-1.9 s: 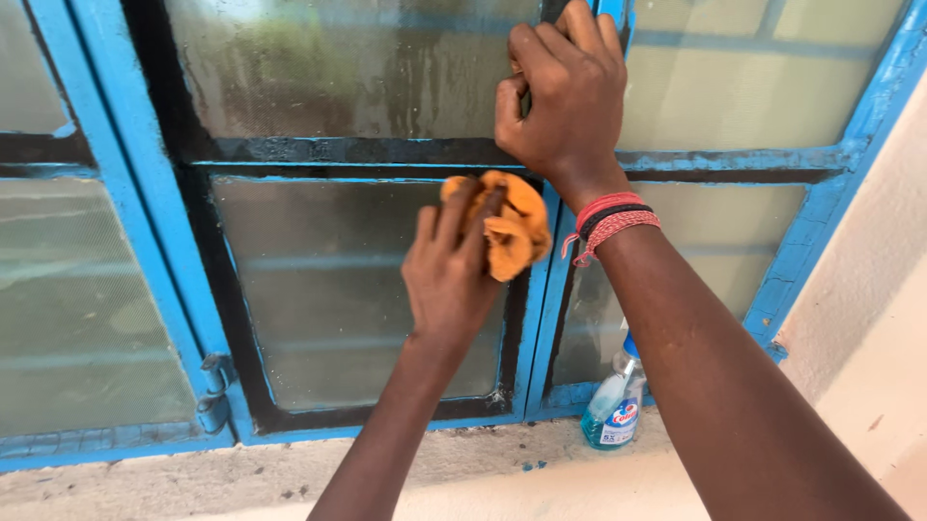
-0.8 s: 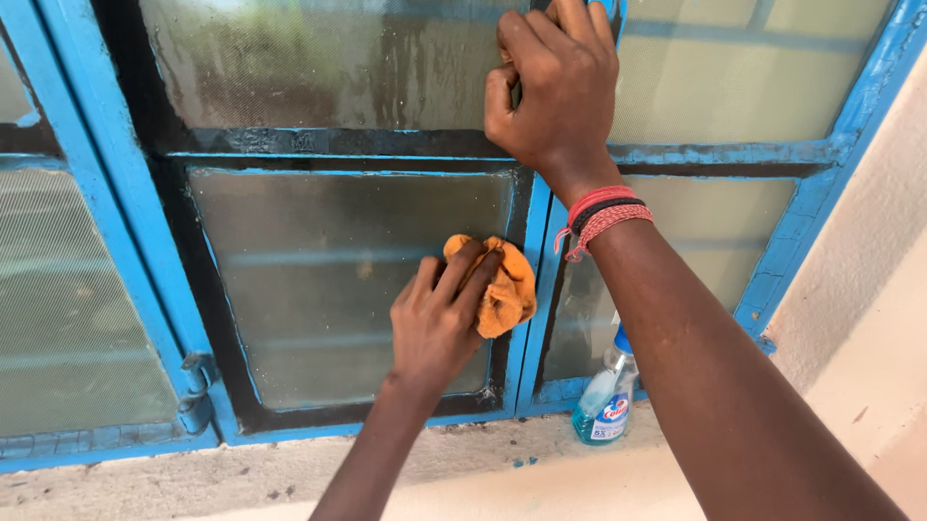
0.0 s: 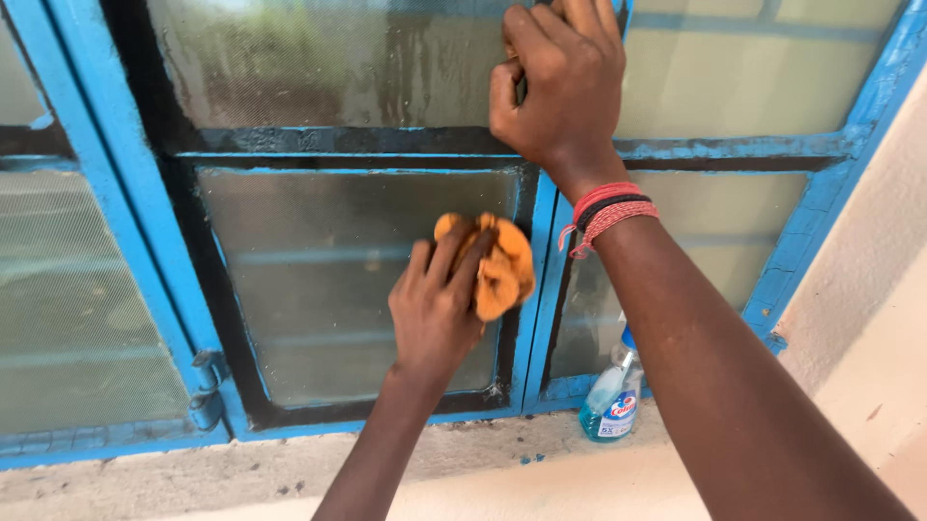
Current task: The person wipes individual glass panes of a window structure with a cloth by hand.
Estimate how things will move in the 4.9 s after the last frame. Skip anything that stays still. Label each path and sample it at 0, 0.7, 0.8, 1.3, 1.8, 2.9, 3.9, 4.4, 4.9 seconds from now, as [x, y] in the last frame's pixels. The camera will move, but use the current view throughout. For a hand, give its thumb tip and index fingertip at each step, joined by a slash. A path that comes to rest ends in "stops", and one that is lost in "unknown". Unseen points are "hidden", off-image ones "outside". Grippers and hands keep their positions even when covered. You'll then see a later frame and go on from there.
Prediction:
orange cloth: [492, 263] [500, 326] [489, 326] [431, 307] [399, 313] [381, 312] [424, 274] [447, 315] [467, 334]
left hand: [479, 285]/[484, 235] [495, 326]/[492, 288] [488, 326]/[478, 290] [436, 296]/[419, 263] [414, 299]/[388, 268] [397, 299]/[370, 271] [431, 275]/[416, 241] [456, 312]/[441, 281] [474, 331]/[464, 296]

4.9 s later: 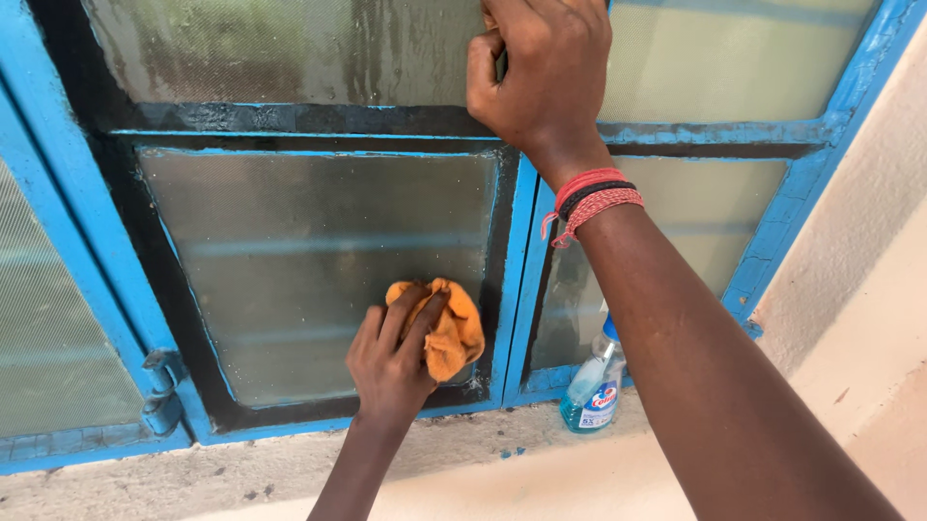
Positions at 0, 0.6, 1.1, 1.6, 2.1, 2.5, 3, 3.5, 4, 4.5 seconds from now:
orange cloth: [446, 327] [483, 317] [479, 338] [490, 325] [487, 333] [482, 292] [424, 312] [390, 302] [369, 300] [396, 347]
left hand: [453, 324]/[442, 287] [477, 318]/[476, 280] [478, 330]/[472, 295] [486, 323]/[479, 284] [483, 326]/[479, 292] [475, 295]/[471, 262] [434, 311]/[416, 284] [401, 300]/[378, 271] [378, 297]/[359, 267] [407, 344]/[387, 310]

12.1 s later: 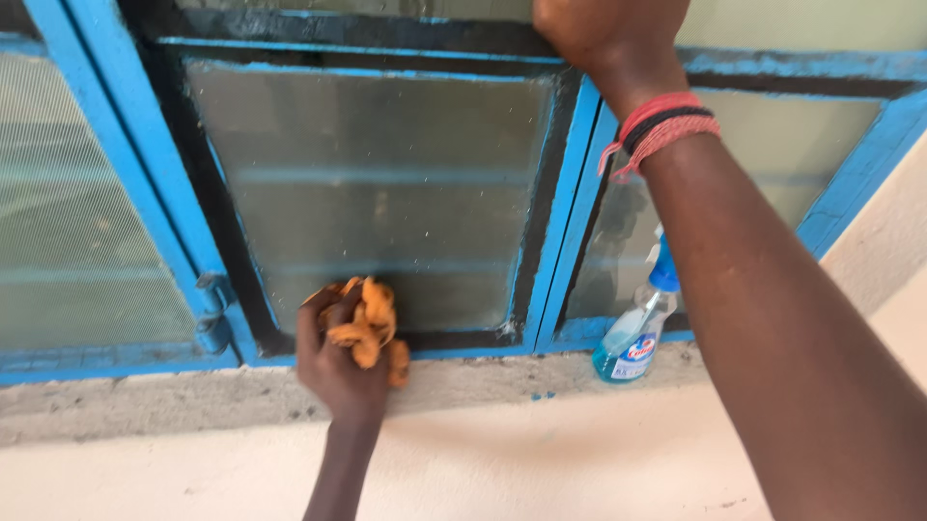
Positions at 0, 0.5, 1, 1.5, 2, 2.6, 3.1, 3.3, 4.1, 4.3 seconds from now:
orange cloth: [364, 323] [395, 315] [442, 312] [383, 338] [398, 330] [407, 333] [417, 341] [384, 333] [427, 361] [418, 355]
left hand: [379, 319]/[356, 290] [412, 303]/[391, 277] [452, 308]/[440, 272] [392, 331]/[363, 300] [406, 322]/[386, 296] [411, 327]/[390, 295] [421, 333]/[399, 307] [399, 330]/[366, 301] [427, 354]/[413, 328] [425, 343]/[400, 317]

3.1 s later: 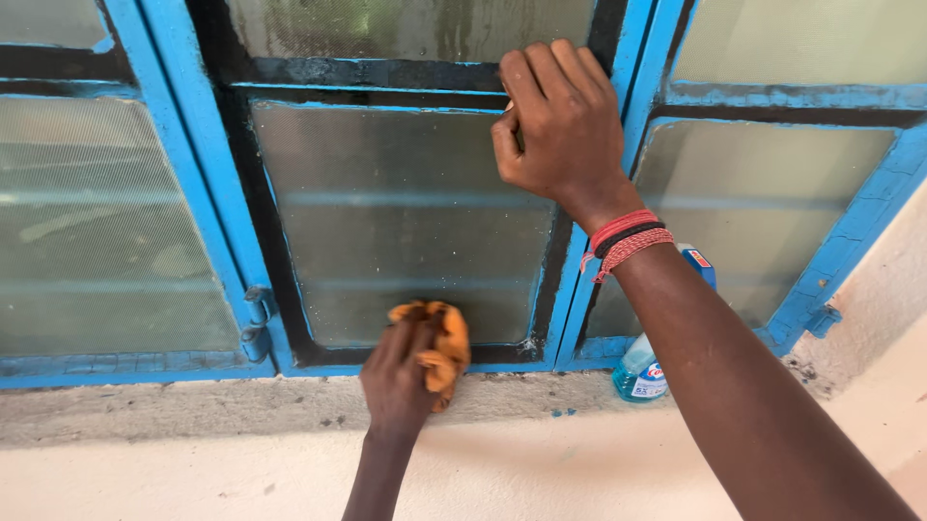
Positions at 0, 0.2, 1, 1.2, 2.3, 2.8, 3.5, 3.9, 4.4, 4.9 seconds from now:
orange cloth: [440, 349] [410, 340] [449, 368] [441, 363] [317, 316] [313, 330] [310, 316] [342, 316] [367, 327] [393, 339]
left hand: [444, 341]/[425, 316] [424, 338]/[395, 310] [449, 362]/[436, 336] [448, 351]/[425, 326] [324, 315]/[296, 292] [329, 333]/[301, 306] [331, 319]/[304, 302] [359, 325]/[336, 292] [379, 325]/[358, 301] [401, 339]/[385, 310]
right hand: [521, 108]/[513, 83] [523, 110]/[520, 88] [530, 106]/[522, 87] [530, 108]/[524, 89] [528, 105]/[527, 93] [526, 106]/[528, 90] stops

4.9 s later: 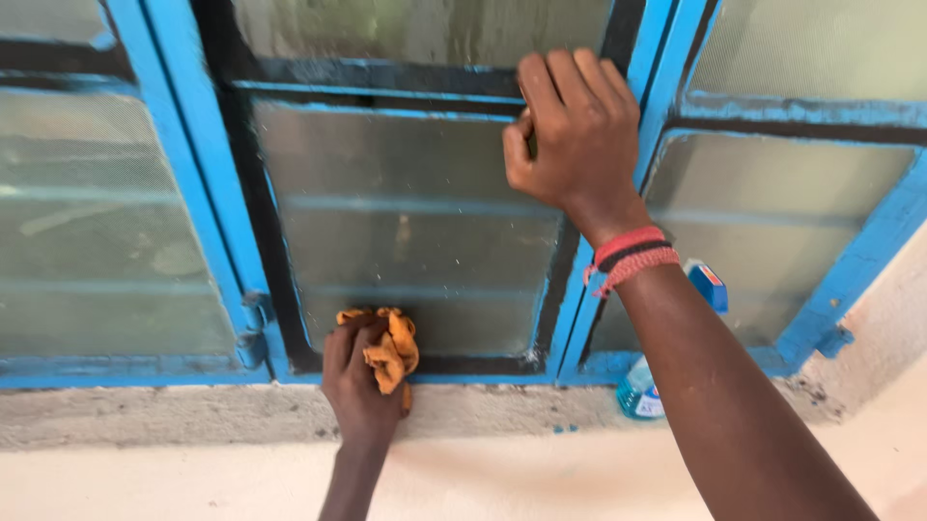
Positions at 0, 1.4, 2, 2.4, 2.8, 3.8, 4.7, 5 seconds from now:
orange cloth: [388, 347] [413, 309] [456, 312] [340, 313] [412, 308] [321, 318] [322, 306] [331, 260]
left hand: [397, 348]/[381, 318] [424, 298]/[404, 273] [460, 298]/[447, 272] [359, 320]/[331, 280] [418, 299]/[402, 265] [338, 322]/[308, 285] [337, 304]/[308, 268] [349, 252]/[315, 217]

